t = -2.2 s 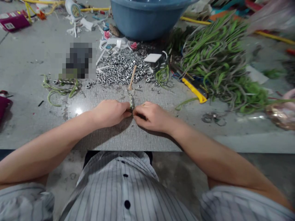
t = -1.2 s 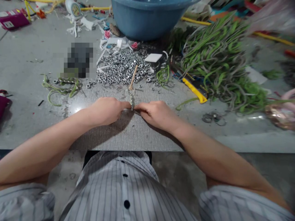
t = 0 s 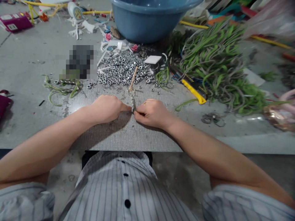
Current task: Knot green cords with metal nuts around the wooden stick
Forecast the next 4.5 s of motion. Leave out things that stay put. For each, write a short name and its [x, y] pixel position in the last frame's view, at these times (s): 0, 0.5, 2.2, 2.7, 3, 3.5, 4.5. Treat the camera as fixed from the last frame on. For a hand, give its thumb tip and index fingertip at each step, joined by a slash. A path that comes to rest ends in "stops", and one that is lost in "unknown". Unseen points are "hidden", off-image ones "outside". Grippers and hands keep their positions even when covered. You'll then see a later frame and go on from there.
knotted green cord with metal nuts: [133, 104] [136, 92] hidden [61, 84] stops
left hand: [117, 109]/[127, 110] [125, 96]/[132, 93] [76, 57]/[55, 35] [109, 82]/[111, 68] [109, 83]/[112, 71] [131, 93]/[126, 104] [120, 99]/[123, 100]
right hand: [135, 112]/[142, 119] [135, 109]/[138, 114] [156, 86]/[154, 84] [176, 80]/[181, 71] [170, 79]/[175, 67] [130, 124]/[117, 118] [160, 84]/[156, 76]

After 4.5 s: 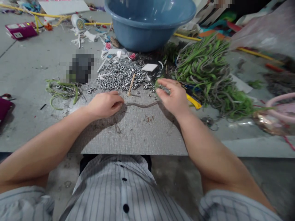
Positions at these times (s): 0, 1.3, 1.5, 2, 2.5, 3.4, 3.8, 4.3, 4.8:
grey cord: [131, 104] [118, 127] stops
green cord: [159, 87] [150, 92] [145, 94] [134, 107] [142, 100] [135, 103] [136, 107] [137, 105] [135, 103]
left hand: [119, 104]/[122, 105] [128, 100]/[130, 105] [125, 101]/[129, 100] [131, 106]/[136, 100] [125, 93]/[129, 97] [133, 106]/[133, 107] [135, 114]/[134, 116] [133, 102]/[131, 109] [129, 96]/[132, 102]
right hand: [157, 90]/[154, 83] [161, 95]/[165, 75] [156, 97]/[154, 79] [145, 114]/[132, 109] [154, 94]/[152, 79] [142, 107]/[135, 97] [140, 109]/[133, 101] [144, 99]/[144, 102] [136, 110]/[135, 112]

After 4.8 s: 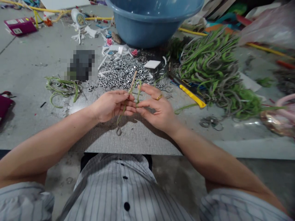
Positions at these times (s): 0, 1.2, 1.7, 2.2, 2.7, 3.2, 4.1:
green cord: [136, 101] [128, 101] [135, 103] [134, 102] [142, 92] [135, 91] [137, 90]
left hand: [129, 94]/[133, 100] [131, 91]/[133, 98] [133, 89]/[134, 102] [136, 85]/[134, 106] [132, 91]/[130, 103] [127, 97]/[125, 102] [119, 85]/[119, 92]
right hand: [136, 109]/[135, 110] [137, 108]/[135, 96] [155, 101]/[158, 109] [163, 100]/[165, 110] [172, 83]/[158, 79] [163, 86]/[161, 79] [152, 79]/[153, 91]

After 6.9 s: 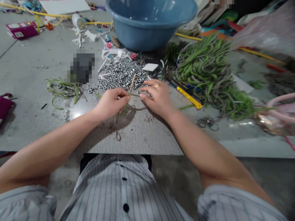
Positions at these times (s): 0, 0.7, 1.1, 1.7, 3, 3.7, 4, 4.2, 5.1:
green cord: [125, 106] [124, 105] [123, 106] [127, 104] [121, 112] stops
small metal nut: hidden hidden [145, 94] [135, 99] hidden hidden hidden hidden hidden
left hand: [128, 99]/[126, 102] [126, 95]/[125, 97] [128, 95]/[124, 98] [129, 105]/[130, 109] [121, 95]/[124, 84] [123, 98]/[127, 97] [123, 99]/[127, 99] stops
right hand: [139, 94]/[138, 93] [146, 94]/[140, 96] [146, 95]/[143, 93] [135, 99]/[136, 100] [153, 88]/[150, 86] [152, 86]/[148, 83] [152, 84]/[149, 85] [152, 84]/[150, 81] [150, 75]/[152, 76]

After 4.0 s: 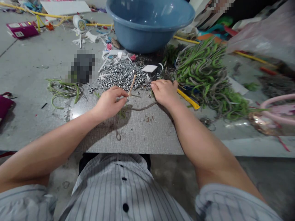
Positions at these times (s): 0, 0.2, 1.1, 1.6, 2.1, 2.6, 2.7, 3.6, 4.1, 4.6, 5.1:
thin metal wire: hidden hidden hidden [158, 76] [131, 98] [148, 51] [149, 51] [161, 71] [148, 84] [134, 97] [144, 97]
left hand: [124, 99]/[128, 99] [124, 100]/[128, 99] [123, 101]/[128, 101] [124, 100]/[127, 100] [127, 98]/[129, 103] [133, 98]/[128, 105] [133, 99]/[127, 106] [136, 110]/[133, 114] [129, 87]/[128, 100] [129, 88]/[132, 91] [132, 100]/[130, 107]
right hand: [152, 85]/[149, 85] [152, 85]/[150, 82] [149, 76]/[151, 77] [156, 78]/[161, 82] [129, 99]/[131, 106] [127, 104]/[132, 114] [134, 96]/[136, 107] [144, 87]/[145, 92] [150, 82]/[150, 89] [132, 103]/[132, 107] [133, 99]/[135, 106]

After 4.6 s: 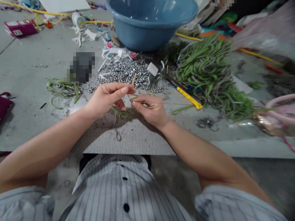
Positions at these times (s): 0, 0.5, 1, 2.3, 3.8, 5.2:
thin metal wire: [134, 96] [145, 97] [142, 97] [137, 101] [150, 113] [133, 96]
left hand: [129, 88]/[132, 91] [132, 100]/[130, 107] [133, 106]/[133, 111] [138, 108]/[134, 113] [133, 101]/[138, 100] [122, 82]/[129, 80]
right hand: [132, 103]/[133, 107] [133, 99]/[136, 106] [135, 98]/[136, 105] [139, 97]/[138, 104] [131, 108]/[130, 114] [128, 101]/[133, 102]

